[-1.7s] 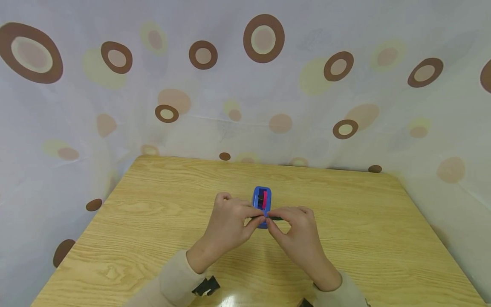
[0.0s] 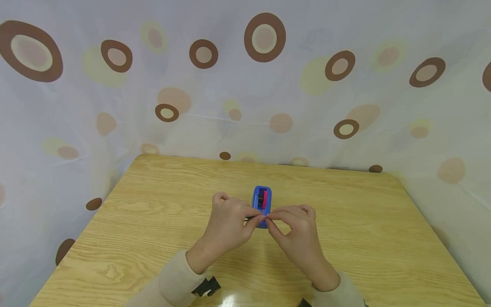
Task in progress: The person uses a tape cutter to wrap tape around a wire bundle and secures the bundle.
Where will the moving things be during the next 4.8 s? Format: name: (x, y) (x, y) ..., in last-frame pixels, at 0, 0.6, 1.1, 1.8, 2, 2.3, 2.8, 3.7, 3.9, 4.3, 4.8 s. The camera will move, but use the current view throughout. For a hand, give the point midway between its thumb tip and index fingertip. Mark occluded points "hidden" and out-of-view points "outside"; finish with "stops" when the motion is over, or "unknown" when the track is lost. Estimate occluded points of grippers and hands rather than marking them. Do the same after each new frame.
left hand: (269, 215) (269, 217) (270, 216) (269, 215) (269, 215) (269, 216) (266, 216) (262, 217) (262, 218) (261, 220) (257, 225)

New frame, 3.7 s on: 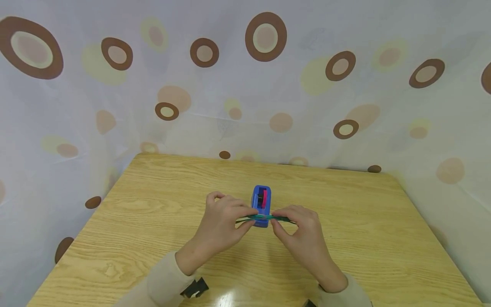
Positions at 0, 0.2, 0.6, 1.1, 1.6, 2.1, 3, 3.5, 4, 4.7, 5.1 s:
green wire bundle: (264, 217) (265, 218) (264, 220) (261, 225) (262, 232) (261, 239) (258, 259) (257, 267) (256, 271) stops
left hand: (262, 216) (262, 217) (261, 219) (257, 224) (255, 230) (254, 236) (251, 255) (251, 263) (250, 266) stops
right hand: (276, 216) (276, 216) (277, 218) (276, 225) (276, 233) (278, 239) (273, 258) (272, 265) (272, 268) stops

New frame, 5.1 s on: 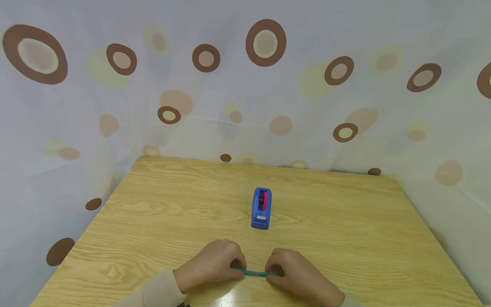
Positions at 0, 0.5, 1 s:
left hand: (250, 269) (254, 260) (253, 244)
right hand: (269, 271) (273, 260) (275, 247)

